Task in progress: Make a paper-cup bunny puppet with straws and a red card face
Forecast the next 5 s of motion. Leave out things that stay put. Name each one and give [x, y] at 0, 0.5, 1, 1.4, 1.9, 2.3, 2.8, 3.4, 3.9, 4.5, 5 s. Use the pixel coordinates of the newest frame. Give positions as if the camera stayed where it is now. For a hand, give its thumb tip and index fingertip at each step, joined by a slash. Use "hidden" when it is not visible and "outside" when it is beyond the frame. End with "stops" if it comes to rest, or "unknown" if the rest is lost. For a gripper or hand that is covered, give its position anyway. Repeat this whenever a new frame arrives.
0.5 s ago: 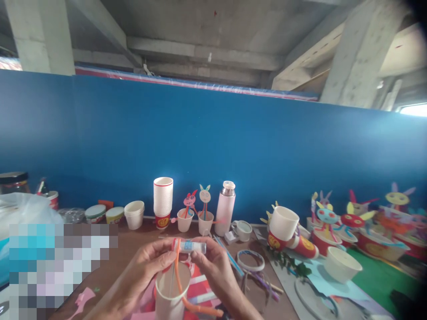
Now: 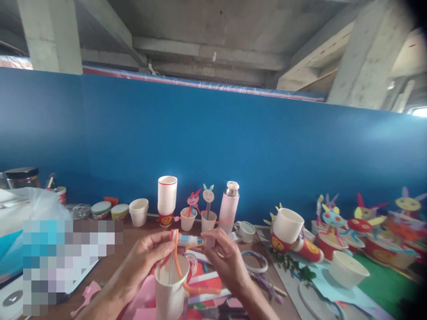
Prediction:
white paper cup with orange and clear straws: [171, 286] [174, 286] [188, 294] [186, 294] [186, 291] [187, 293] [188, 294] [189, 297] [189, 295] [192, 300] [177, 300]
white and blue glue stick: [189, 241] [189, 238] [201, 244] [204, 241] [185, 243] [187, 245] [188, 245] [188, 246] [187, 245] [191, 244] [211, 246]
left hand: [180, 242]/[187, 236] [178, 239]/[183, 237] [191, 248]/[201, 239] [191, 254]/[196, 249] [191, 253]/[194, 245] [190, 253]/[194, 246] [191, 252]/[197, 247] [192, 252]/[197, 247] [192, 250]/[198, 247] [191, 251]/[198, 246] [192, 250]/[192, 255]
right hand: [204, 249]/[199, 239] [208, 277]/[207, 271] [197, 252]/[192, 245] [210, 239]/[200, 237] [198, 257]/[197, 244] [203, 245]/[199, 263] [203, 247]/[198, 264] [204, 246]/[202, 268] [201, 247]/[199, 267] [202, 245]/[200, 241] [215, 255]/[216, 241]

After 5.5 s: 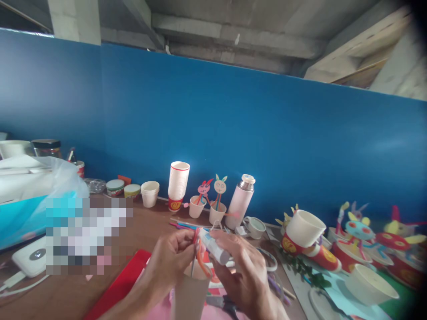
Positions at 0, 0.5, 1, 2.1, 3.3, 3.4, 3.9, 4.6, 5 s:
left hand: [211, 242]/[211, 239] [210, 243]/[212, 238] [206, 244]/[209, 240] [208, 246]/[210, 241] [208, 244]/[209, 244] [206, 245]/[209, 243] [208, 243]/[209, 243] [207, 246]/[207, 250] [206, 245]/[209, 245]
right hand: [217, 260]/[214, 242] [220, 256]/[214, 244] [215, 264]/[207, 252] [215, 258]/[210, 243] [219, 254]/[217, 238] [216, 257]/[213, 240] [218, 253]/[213, 238] [218, 254]/[214, 238] [223, 251]/[220, 234]

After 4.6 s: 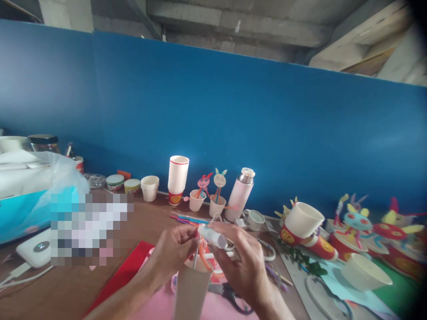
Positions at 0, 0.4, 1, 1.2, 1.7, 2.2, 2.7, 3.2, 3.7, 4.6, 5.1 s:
white and blue glue stick: [213, 236] [219, 233] [215, 237] [215, 234] [212, 236] [214, 233] [214, 236] [214, 236] [218, 228] [217, 232] [220, 225]
left hand: [206, 238]/[207, 241] [205, 237]/[208, 237] [208, 235]/[209, 235] [207, 237]/[209, 239] [207, 238]/[209, 239] [208, 235]/[209, 236] [208, 237]/[209, 236] [208, 237]/[209, 239] [209, 242]/[211, 247] stops
right hand: [217, 244]/[213, 230] [222, 242]/[219, 226] [219, 245]/[214, 230] [218, 243]/[213, 228] [217, 246]/[209, 229] [220, 242]/[214, 227] [220, 243]/[212, 229] [218, 244]/[210, 228] [223, 238]/[219, 222] [220, 240]/[217, 226] [224, 231]/[223, 222]

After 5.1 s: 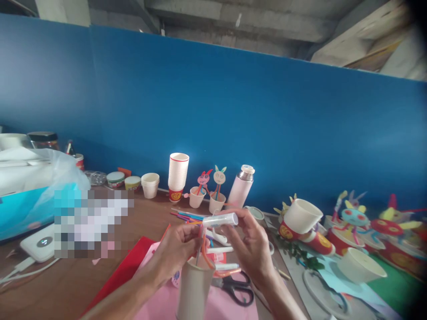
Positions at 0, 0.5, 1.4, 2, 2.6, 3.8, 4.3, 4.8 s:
white paper cup with orange and clear straws: [195, 284] [194, 284] [178, 244] [173, 241] [189, 281] [194, 276] stops
white and blue glue stick: [220, 220] [221, 222] [224, 211] [229, 206] [203, 219] [198, 221] [199, 222] [200, 226]
left hand: [209, 239]/[211, 242] [208, 238]/[208, 245] [183, 209]/[186, 204] [179, 204]/[182, 200] [207, 242]/[211, 238] [208, 238]/[215, 229] [208, 240]/[215, 232] [212, 243]/[217, 239]
right hand: [224, 226]/[222, 217] [224, 229]/[223, 217] [231, 216]/[232, 210] [234, 209]/[231, 207] [206, 234]/[207, 225] [208, 242]/[201, 241] [207, 245]/[202, 241] [206, 249]/[203, 241]

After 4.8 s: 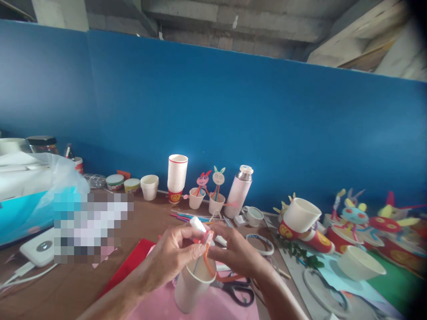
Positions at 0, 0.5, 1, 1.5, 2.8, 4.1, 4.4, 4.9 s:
white paper cup with orange and clear straws: [194, 280] [192, 276] [192, 276] [191, 275] [191, 277] [168, 229] stops
white and blue glue stick: [199, 227] [199, 227] [199, 226] [198, 224] [201, 227] [226, 224] [226, 224] [221, 239]
left hand: [211, 244]/[216, 240] [212, 248]/[215, 246] [210, 245]/[214, 245] [209, 244]/[213, 241] [209, 247]/[215, 248] [171, 199]/[175, 193] stops
right hand: [206, 249]/[202, 242] [209, 244]/[200, 248] [208, 243]/[200, 242] [206, 247]/[204, 239] [203, 239]/[195, 235] [227, 227]/[230, 227] [227, 229]/[229, 228] [233, 228]/[230, 228]

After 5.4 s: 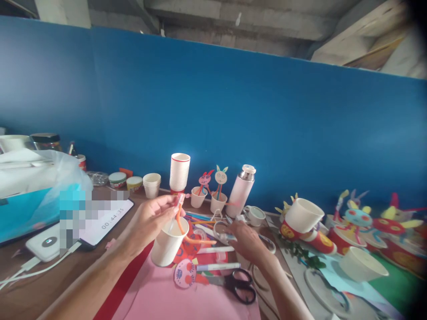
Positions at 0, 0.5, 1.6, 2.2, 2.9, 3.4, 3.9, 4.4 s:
white paper cup with orange and clear straws: [169, 241] [181, 278] [179, 275] [175, 281] [185, 276] [177, 264] [179, 259] [169, 227]
white and blue glue stick: [228, 237] [214, 226] [211, 227] [212, 235] [215, 227] hidden hidden hidden
left hand: [182, 205]/[185, 205] [201, 245]/[208, 242] [201, 242]/[204, 245] [200, 248]/[205, 252] [203, 243]/[205, 245] [196, 225]/[201, 224] [193, 222]/[195, 219] [174, 198]/[177, 195]
right hand: [234, 239]/[226, 232] [211, 233]/[211, 224] [225, 234]/[222, 229] [222, 236]/[217, 230] [224, 225]/[221, 221] [239, 217]/[236, 208] [237, 221]/[232, 210] [228, 219]/[223, 217]

